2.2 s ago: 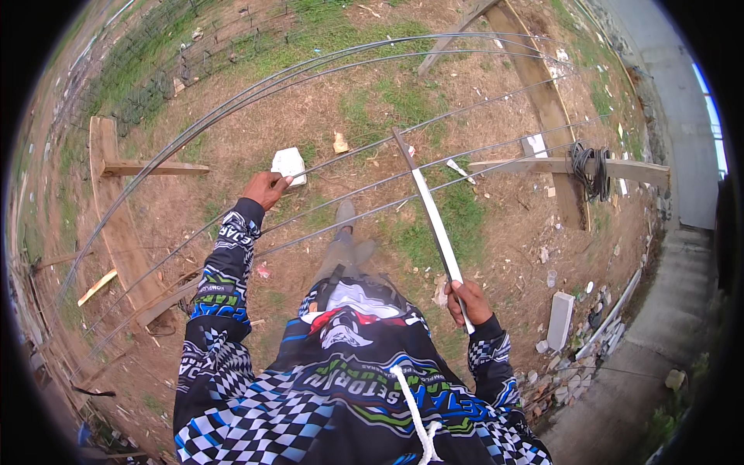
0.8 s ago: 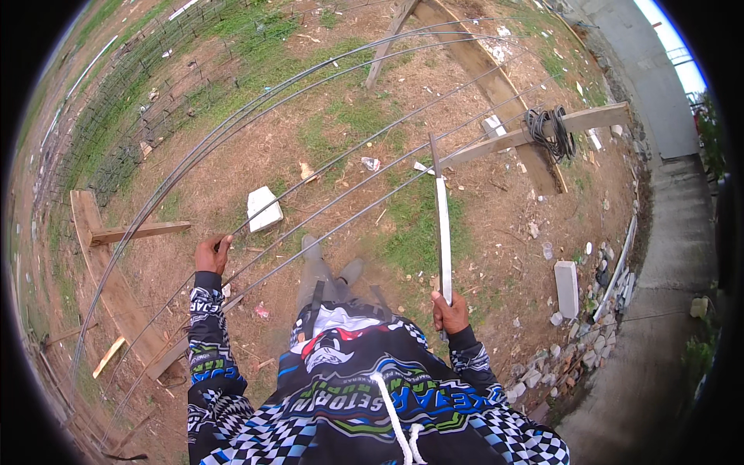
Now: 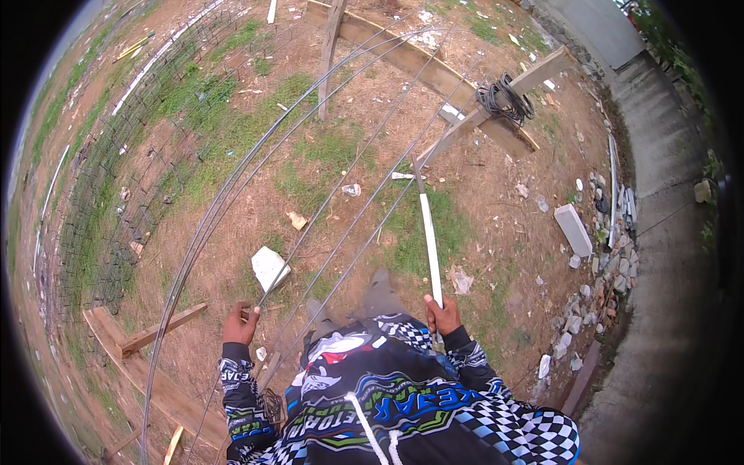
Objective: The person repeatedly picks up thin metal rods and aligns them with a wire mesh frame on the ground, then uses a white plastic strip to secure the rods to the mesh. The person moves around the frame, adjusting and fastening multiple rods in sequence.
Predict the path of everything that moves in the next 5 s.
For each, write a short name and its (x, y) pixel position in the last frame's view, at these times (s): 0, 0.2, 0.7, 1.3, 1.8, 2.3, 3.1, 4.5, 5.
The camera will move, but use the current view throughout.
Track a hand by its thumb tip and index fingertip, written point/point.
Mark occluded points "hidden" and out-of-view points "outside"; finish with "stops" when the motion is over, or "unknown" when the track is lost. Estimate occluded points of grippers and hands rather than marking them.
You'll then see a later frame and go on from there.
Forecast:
long silver bar tool with dark tip: (429, 234) (440, 199) (476, 131) (457, 92) (458, 91) (465, 79) (457, 92) (432, 104) (418, 170)
long thin steel rod: (285, 266) (300, 239) (356, 149) (344, 159) (340, 163) (339, 157) (338, 155) (310, 211) (288, 274)
left hand: (256, 310)/(248, 309) (325, 208)/(314, 202) (367, 136)/(359, 151) (337, 172)/(331, 190) (334, 173)/(328, 194) (329, 171)/(322, 193) (332, 164)/(324, 187) (337, 187)/(327, 176) (266, 311)/(262, 324)
right hand: (426, 296)/(430, 308) (438, 261)/(442, 273) (490, 177)/(494, 189) (487, 117)/(493, 129) (490, 115)/(496, 126) (498, 95)/(506, 104) (486, 113)/(490, 125) (476, 142)/(479, 155) (462, 214)/(465, 229)

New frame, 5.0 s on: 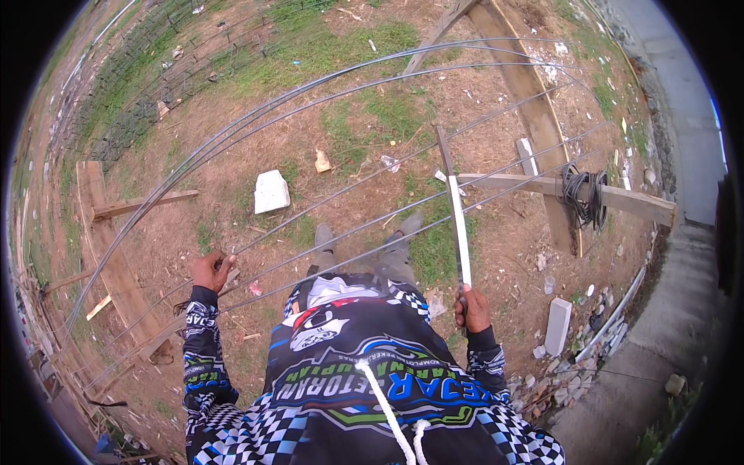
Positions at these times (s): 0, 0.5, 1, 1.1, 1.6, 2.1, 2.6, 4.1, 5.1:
long silver bar tool with dark tip: (459, 213) (466, 226) (442, 230) (438, 229) (508, 208) (496, 210) (569, 171) (211, 341) (236, 333)
long thin steel rod: (273, 230) (269, 229) (266, 218) (266, 215) (268, 217) (277, 206) (256, 225) (146, 296) (144, 287)
left hand: (234, 256)/(224, 264) (234, 250)/(225, 260) (233, 245)/(225, 252) (231, 242)/(224, 249) (227, 242)/(219, 249) (227, 240)/(217, 251) (253, 232)/(246, 234) (123, 315)/(127, 314) (115, 303)/(116, 296)
right hand: (468, 286)/(461, 299) (492, 296)/(486, 308) (455, 293)/(448, 300) (452, 292)/(445, 300) (528, 259)/(521, 274) (505, 256)/(499, 270) (543, 265)/(544, 273) (226, 384)/(233, 388) (245, 387)/(247, 390)

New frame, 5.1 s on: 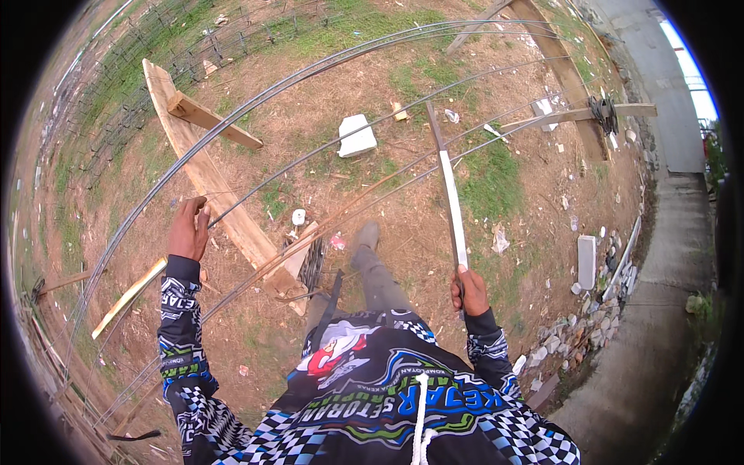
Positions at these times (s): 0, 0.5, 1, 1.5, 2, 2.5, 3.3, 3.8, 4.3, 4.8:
long silver bar tool with dark tip: (451, 192) (447, 183) (470, 180) (448, 189) (447, 179) (499, 204) (432, 314) (310, 337) (199, 347) (204, 381)
long thin steel rod: (279, 173) (308, 161) (312, 160) (310, 162) (312, 157) (272, 193) (203, 223) (162, 269) (153, 304) (146, 305)
left hand: (209, 207)/(207, 202) (298, 167)/(286, 175) (303, 163)/(289, 181) (303, 163)/(289, 179) (301, 162)/(291, 175) (174, 256)/(174, 257) (144, 293)/(139, 286) (114, 347)/(103, 341) (107, 364)/(111, 366) (112, 360)/(111, 357)
right hand: (461, 266)/(453, 280) (480, 246)/(472, 257) (511, 237)/(501, 252) (480, 253)/(471, 267) (474, 247)/(481, 253) (467, 284)/(469, 291) (393, 381)/(396, 384) (305, 408)/(311, 410) (213, 409)/(219, 410) (207, 428)/(213, 424)

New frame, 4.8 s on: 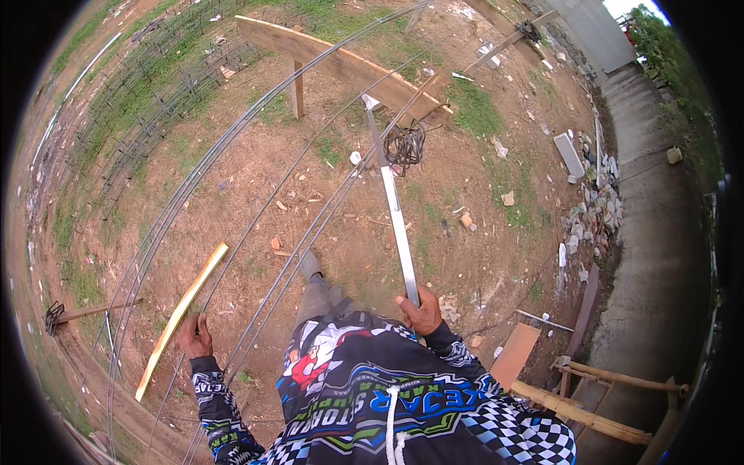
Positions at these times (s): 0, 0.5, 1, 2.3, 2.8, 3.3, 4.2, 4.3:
long silver bar tool with dark tip: (394, 207) (388, 245) (404, 227) (435, 160) (433, 164) (456, 119) (278, 220) (274, 231)
long thin steel rod: (273, 195) (267, 233) (281, 242) (301, 214) (296, 216) (303, 212) (214, 344) (215, 343)
left hand: (201, 316)/(198, 316) (215, 309)/(211, 311) (261, 280)/(258, 280) (261, 266)/(257, 276) (260, 261)/(257, 271) (254, 275)/(250, 288) (185, 403)/(169, 398) (185, 402)/(169, 397)
right hand: (399, 300)/(401, 297) (387, 337)/(389, 333) (407, 290)/(408, 303) (485, 186)/(484, 206) (477, 203)/(479, 217) (489, 180)/(496, 192) (335, 275)/(344, 282) (332, 288)/(343, 295)

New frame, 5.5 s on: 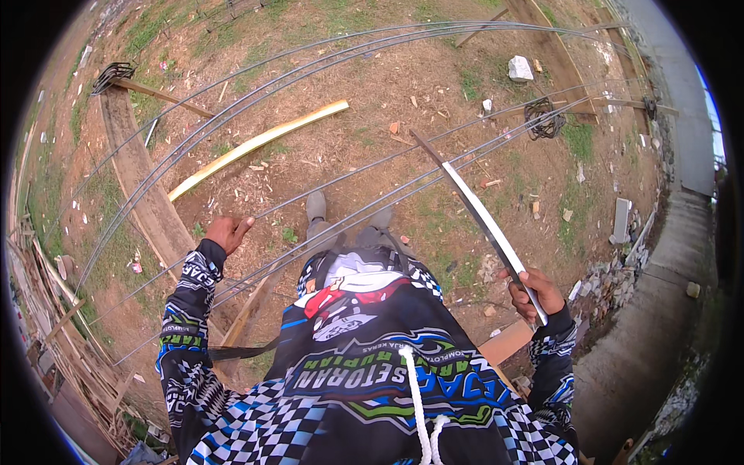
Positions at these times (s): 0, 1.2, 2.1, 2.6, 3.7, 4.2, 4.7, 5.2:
long silver bar tool with dark tip: (485, 217) (426, 229) (427, 164) (370, 138) (187, 384) (164, 350) (152, 313) (185, 339)
long thin steel rod: (349, 174) (352, 157) (265, 208) (180, 292) stops
left hand: (253, 221)/(237, 235) (255, 213)/(242, 229) (234, 227)/(229, 228) (262, 222)/(249, 214) unknown
right hand: (523, 272)/(504, 279) (438, 288)/(425, 293) (438, 249)/(442, 256) (408, 225)/(415, 229) (246, 402)/(254, 402) (212, 377)/(220, 379) (191, 365)/(201, 363) (188, 375)/(195, 375)

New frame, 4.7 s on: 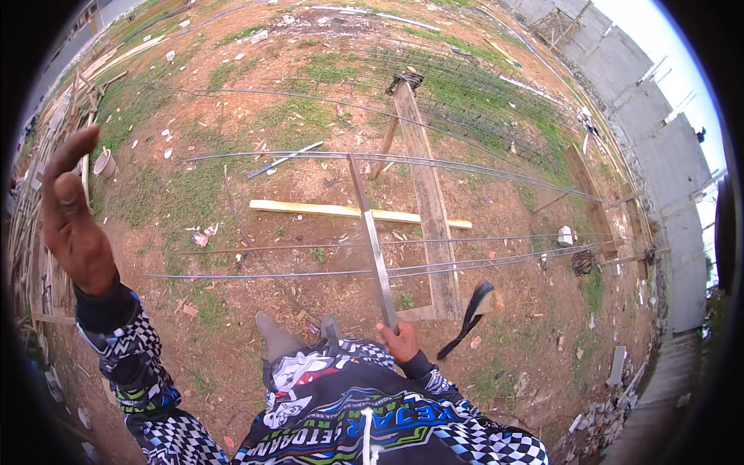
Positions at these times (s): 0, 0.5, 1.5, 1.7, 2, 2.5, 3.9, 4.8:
long silver bar tool with dark tip: (375, 248) (393, 295) (331, 338) (348, 337) (329, 338) (321, 333) (294, 339) (283, 332)
long thin steel rod: (448, 239) (448, 239) (399, 243) (400, 240) (396, 243) (397, 241) (354, 239) (353, 236)
left hand: (171, 165)/(174, 148) (238, 262)/(240, 253) (244, 248)/(224, 247) (244, 242)/(224, 241) (243, 248)/(223, 248) (244, 252)/(224, 254) (211, 254)/(202, 260) (216, 252)/(210, 257)
right hand: (377, 329)/(381, 335) (341, 349)/(340, 356) (320, 401)/(311, 405) (352, 395)/(340, 404) (322, 400)/(312, 406) (309, 390)/(299, 398) (286, 401)/(279, 412) (268, 392)/(259, 401)

